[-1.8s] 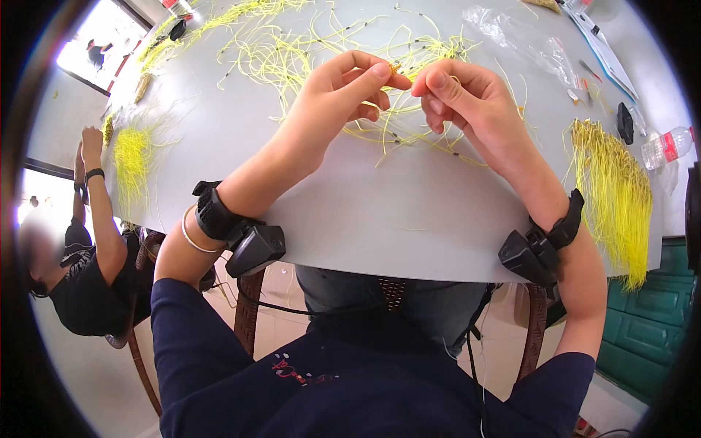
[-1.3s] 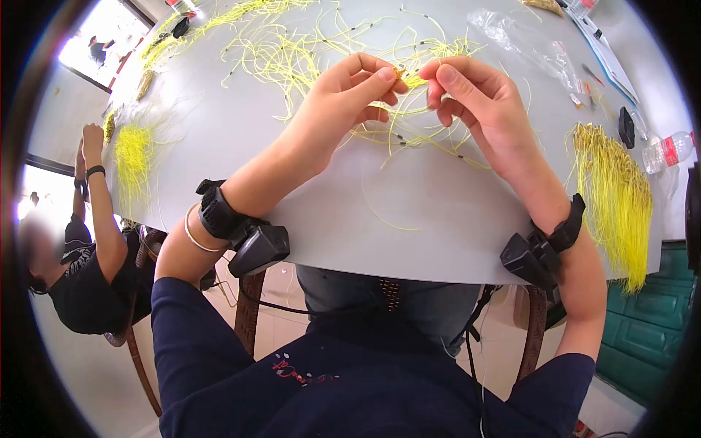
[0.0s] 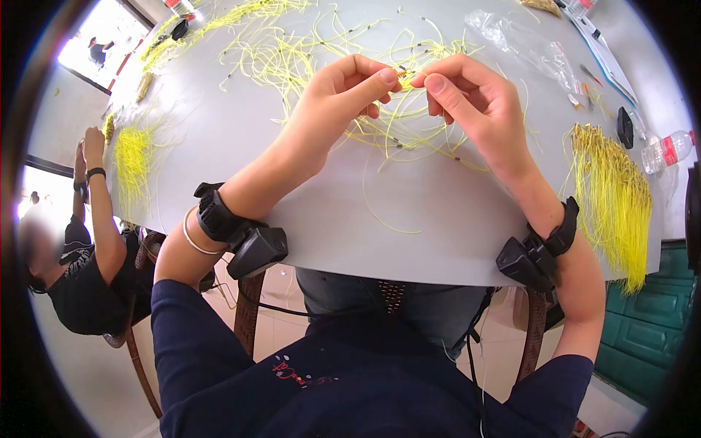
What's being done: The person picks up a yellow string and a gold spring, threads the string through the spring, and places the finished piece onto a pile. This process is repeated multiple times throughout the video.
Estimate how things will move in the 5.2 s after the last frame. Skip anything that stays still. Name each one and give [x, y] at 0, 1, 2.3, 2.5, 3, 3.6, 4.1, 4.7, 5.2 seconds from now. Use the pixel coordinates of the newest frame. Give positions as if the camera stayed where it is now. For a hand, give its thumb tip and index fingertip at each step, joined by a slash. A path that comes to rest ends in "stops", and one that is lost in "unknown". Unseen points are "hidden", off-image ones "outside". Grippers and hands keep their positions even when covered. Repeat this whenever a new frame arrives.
gold spring: [401, 73] [410, 90] [416, 134] [416, 134] [418, 136] [414, 105] [401, 79] stops
yellow string: [386, 140] [386, 144] [406, 173] [402, 177] [403, 171] [397, 160] [399, 137] stops
left hand: [391, 71]/[394, 81] [406, 97]/[403, 96] [405, 110]/[392, 109] [408, 115]/[392, 111] [410, 134]/[400, 123] [406, 108]/[407, 100] [404, 86]/[408, 72] [403, 92]/[410, 81] [408, 95]/[406, 77]
right hand: [431, 82]/[421, 88] [422, 90]/[421, 90] [437, 75]/[442, 73] [433, 75]/[434, 73] [429, 80]/[430, 78] [433, 78]/[436, 78] stops

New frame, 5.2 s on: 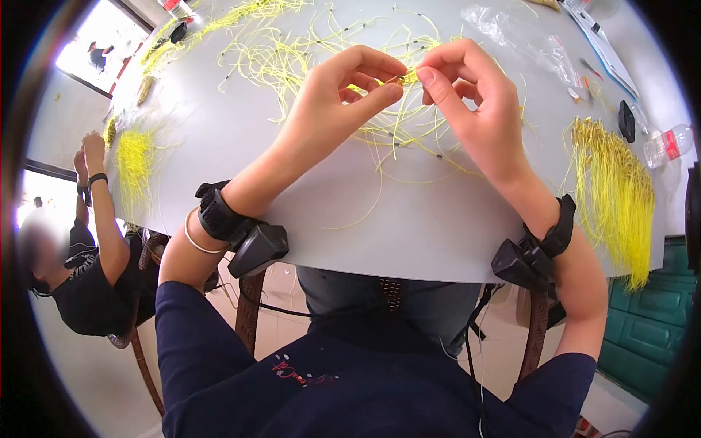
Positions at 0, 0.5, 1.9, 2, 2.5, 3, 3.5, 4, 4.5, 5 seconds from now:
gold spring: [395, 80] [400, 82] [393, 110] [393, 112] [398, 101] [408, 107] [417, 94] [413, 106] [412, 99] [412, 74]
yellow string: [395, 131] [394, 136] [381, 164] [384, 165] [389, 163] [393, 162] [395, 158] [394, 161] [398, 158] [396, 144]
left hand: [401, 90]/[399, 73] [403, 93]/[401, 77] [398, 92]/[401, 86] [398, 98]/[399, 87] [388, 84]/[384, 74] [394, 85]/[386, 63] [403, 95]/[400, 71] [403, 95]/[399, 99] [393, 87]/[398, 87] [373, 49]/[395, 31]
right hand: [425, 75]/[428, 72] [424, 76]/[425, 75] [410, 99]/[418, 93] [410, 101]/[418, 93] [404, 91]/[405, 86] [404, 94]/[409, 101] [421, 74]/[423, 83] [412, 87]/[416, 91] [414, 81]/[415, 84] [417, 75]/[416, 68]

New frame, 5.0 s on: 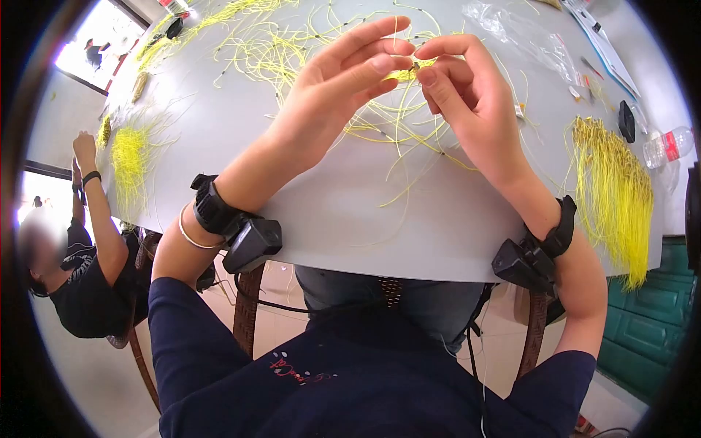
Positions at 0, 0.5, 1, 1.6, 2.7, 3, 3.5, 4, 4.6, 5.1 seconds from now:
gold spring: [416, 70] [393, 106] [400, 127] [375, 118] [380, 125] [380, 130] [380, 126] [384, 113] hidden hidden
yellow string: [399, 142] [391, 159] [394, 149] [396, 123] [416, 83] [421, 84] [416, 97] [408, 77] [439, 138] [447, 126]
left hand: [377, 44]/[399, 26] [405, 81]/[412, 45] [412, 101]/[425, 88] [393, 85]/[395, 92] [407, 100]/[415, 87] [411, 107]/[418, 94] [406, 108]/[402, 106] [401, 75]/[393, 73] [433, 206]/[465, 135] [444, 149]/[445, 148]
right hand: [421, 72]/[420, 64] [417, 92]/[419, 81] [444, 66]/[441, 52] [413, 84]/[398, 79] [480, 45]/[456, 45] [490, 44]/[468, 45] [460, 51]/[431, 55] [441, 74]/[420, 91] [478, 45]/[464, 56] [538, 24]/[526, 37]

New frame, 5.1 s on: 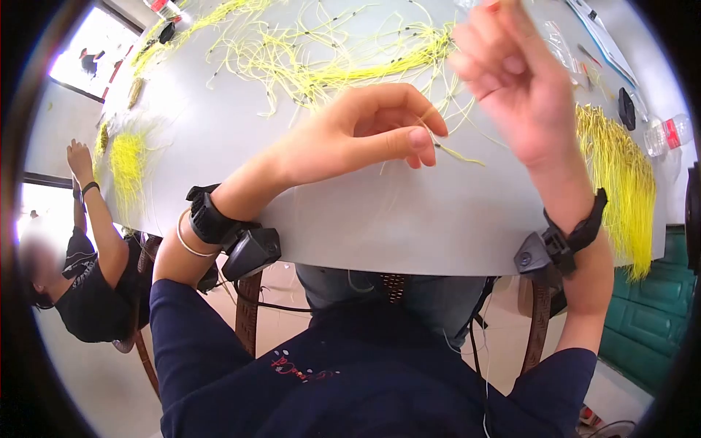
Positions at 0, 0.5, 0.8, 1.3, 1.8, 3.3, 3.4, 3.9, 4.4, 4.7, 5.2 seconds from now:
gold spring: hidden [366, 160] [379, 122] [399, 69] [398, 68] [393, 72] [397, 79] [499, 28] hidden hidden hidden
yellow string: [436, 115] [425, 105] [417, 99] [322, 158] [329, 150] [331, 169] [330, 170] [449, 92] [574, 190] [582, 182] hidden
left hand: [434, 139]/[437, 138] [423, 121]/[412, 148] [408, 105]/[400, 133] [394, 77]/[397, 61] [385, 62]/[382, 75] [413, 91]/[412, 116] [416, 95]/[414, 120] [435, 138]/[420, 176] [430, 213]/[420, 226] [433, 211]/[423, 224] [430, 207]/[421, 220]
right hand: [526, 4]/[514, 18] [468, 20]/[446, 28] outside [417, 68]/[410, 59] [425, 64]/[424, 61] [422, 67]/[392, 67] [412, 71]/[383, 74] outside unknown

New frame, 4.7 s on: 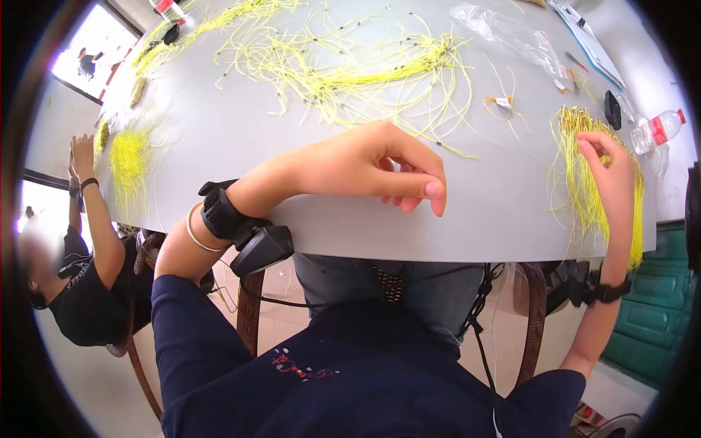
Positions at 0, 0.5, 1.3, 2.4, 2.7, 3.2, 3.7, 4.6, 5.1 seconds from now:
yellow string: hidden hidden hidden [439, 97] [432, 84] [422, 92] [420, 98] [412, 120] [390, 167]
left hand: [439, 194]/[429, 209] [436, 191]/[427, 206] [420, 88]/[425, 120] [414, 91]/[409, 106] [414, 94]/[413, 108] [586, 353]/[610, 314] outside/[591, 427] [182, 75]/[171, 77] [150, 95]/[136, 104]
right hand: [585, 143]/[584, 139] [576, 154]/[575, 134] [522, 148]/[519, 136] [424, 98]/[418, 89] [429, 92]/[428, 89] [425, 96]/[425, 97] [423, 98]/[426, 100] [416, 114]/[418, 115] [399, 162]/[398, 157]

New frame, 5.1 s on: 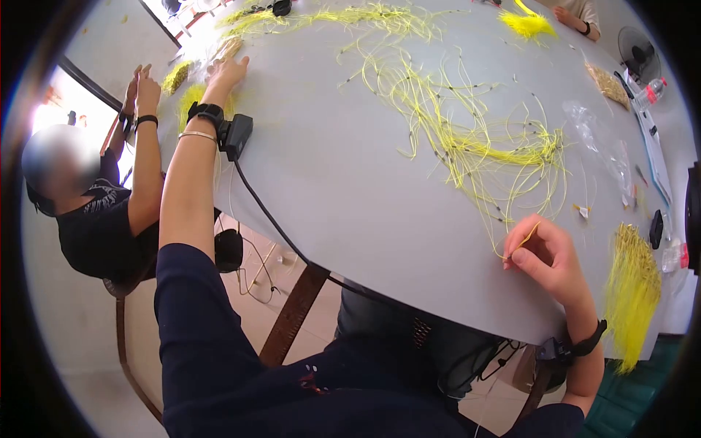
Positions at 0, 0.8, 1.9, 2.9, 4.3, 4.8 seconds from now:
plastic bag of gold springs: [226, 49] [238, 49] [314, 47] [317, 40] [295, 52] [288, 52]
left hand: [247, 60]/[227, 62] [296, 47]/[278, 47] [292, 21]/[295, 6] [314, 32]/[309, 29] [311, 45]/[305, 41] [293, 39]/[288, 35]
right hand: [515, 255]/[515, 250] [512, 253]/[514, 249] [513, 268]/[513, 263] stops

